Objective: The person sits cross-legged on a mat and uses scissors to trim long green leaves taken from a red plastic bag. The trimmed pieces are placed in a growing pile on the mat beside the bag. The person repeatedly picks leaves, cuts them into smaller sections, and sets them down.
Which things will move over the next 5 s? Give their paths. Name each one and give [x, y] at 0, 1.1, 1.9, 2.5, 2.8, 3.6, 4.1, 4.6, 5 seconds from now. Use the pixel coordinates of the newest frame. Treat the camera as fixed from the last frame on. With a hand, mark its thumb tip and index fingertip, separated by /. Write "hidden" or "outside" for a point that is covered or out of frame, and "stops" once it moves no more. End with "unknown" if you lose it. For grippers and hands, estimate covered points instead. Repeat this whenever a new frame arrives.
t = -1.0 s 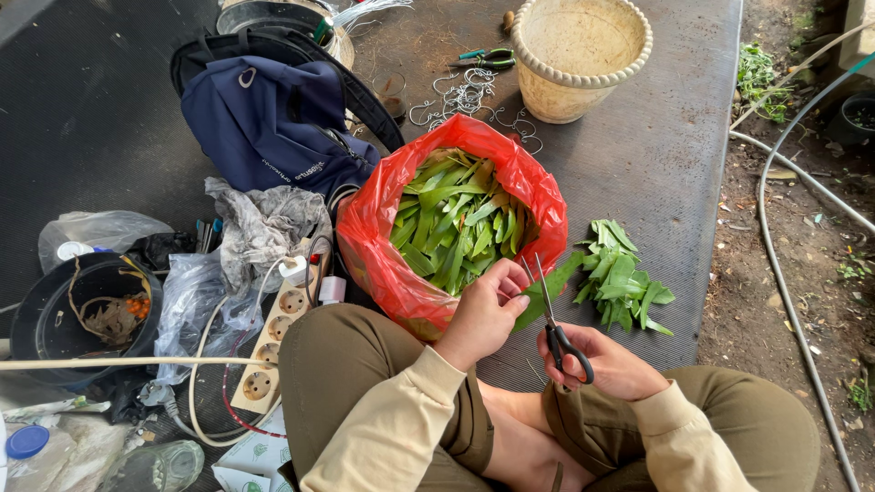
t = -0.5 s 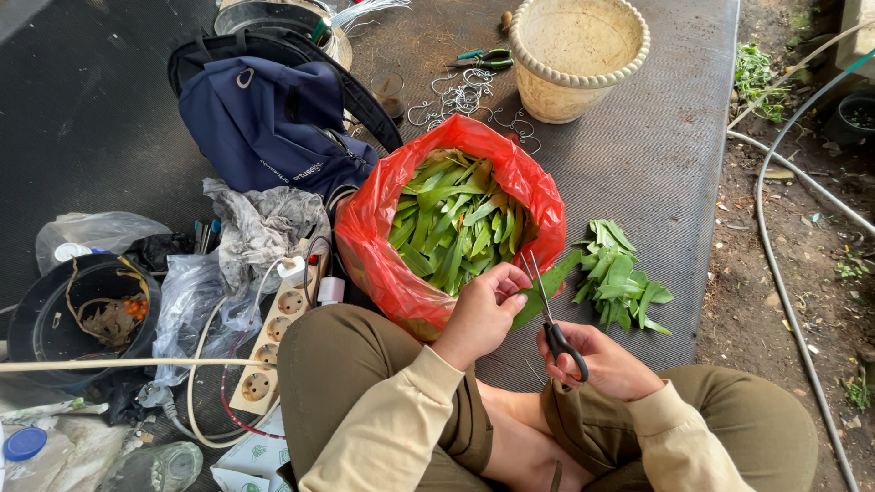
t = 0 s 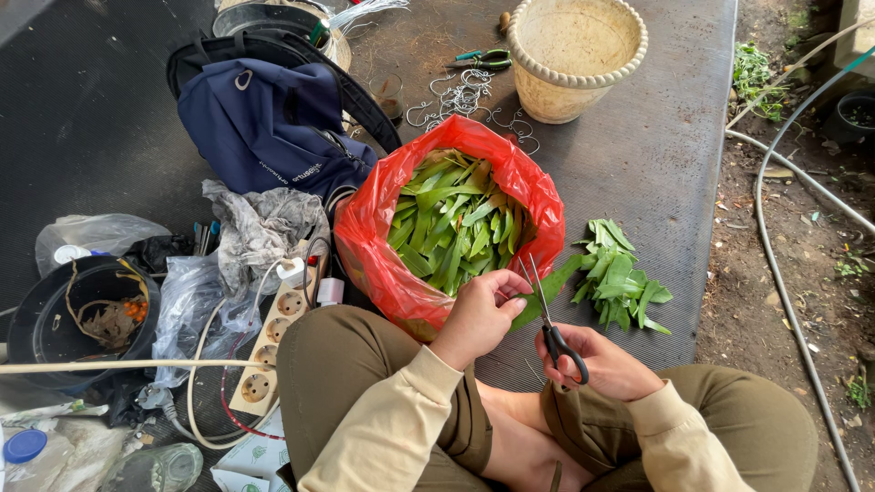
black-handled scissors: [550, 325] [550, 329] [549, 319] [543, 325] [546, 316] [544, 315] [546, 318] [548, 328] [632, 298]
long green leaf: [544, 291] [535, 269] [543, 277] [543, 281] [546, 288] [543, 285] [539, 288] [517, 273] [541, 290]
left hand: [525, 302]/[527, 292] [520, 282]/[527, 290] [528, 288]/[535, 295] [525, 291]/[526, 297] [532, 297]/[538, 307] [531, 298]/[539, 306] [531, 296]/[539, 303] [503, 263]/[522, 271] [527, 297]/[521, 261]
right hand: [566, 366]/[543, 358] [558, 374]/[541, 360] [561, 356]/[535, 348] [551, 359]/[530, 355] [557, 355]/[525, 343] [556, 358]/[532, 348] [553, 356]/[535, 353] [542, 367]/[541, 358] [580, 315]/[597, 284]

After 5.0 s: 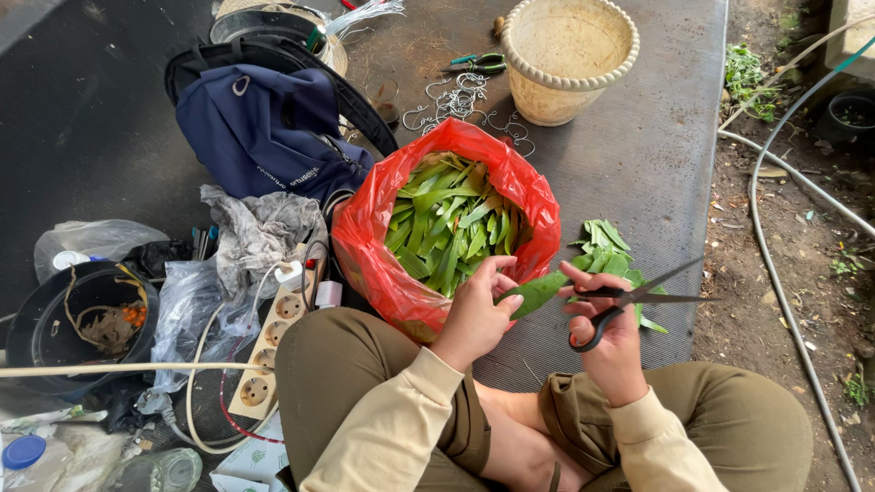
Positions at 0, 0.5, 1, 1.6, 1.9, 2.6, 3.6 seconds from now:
black-handled scissors: [623, 298] [595, 304] [567, 348] [577, 347] [577, 353] stops
long green leaf: [533, 291] [526, 290] [511, 282] [530, 311] [524, 312] [520, 333] [521, 342]
left hand: [520, 298]/[514, 262] [523, 293]/[517, 259] [511, 285]/[508, 254] [526, 321]/[526, 263] [521, 318]/[528, 266] [526, 329]/[534, 306] [527, 342]/[534, 316]
right hand: [573, 315]/[589, 284] [603, 319]/[560, 295] [564, 397]/[557, 376] [581, 391]/[579, 383] [584, 402]/[577, 390] [579, 405]/[573, 383] [593, 412]/[591, 401]

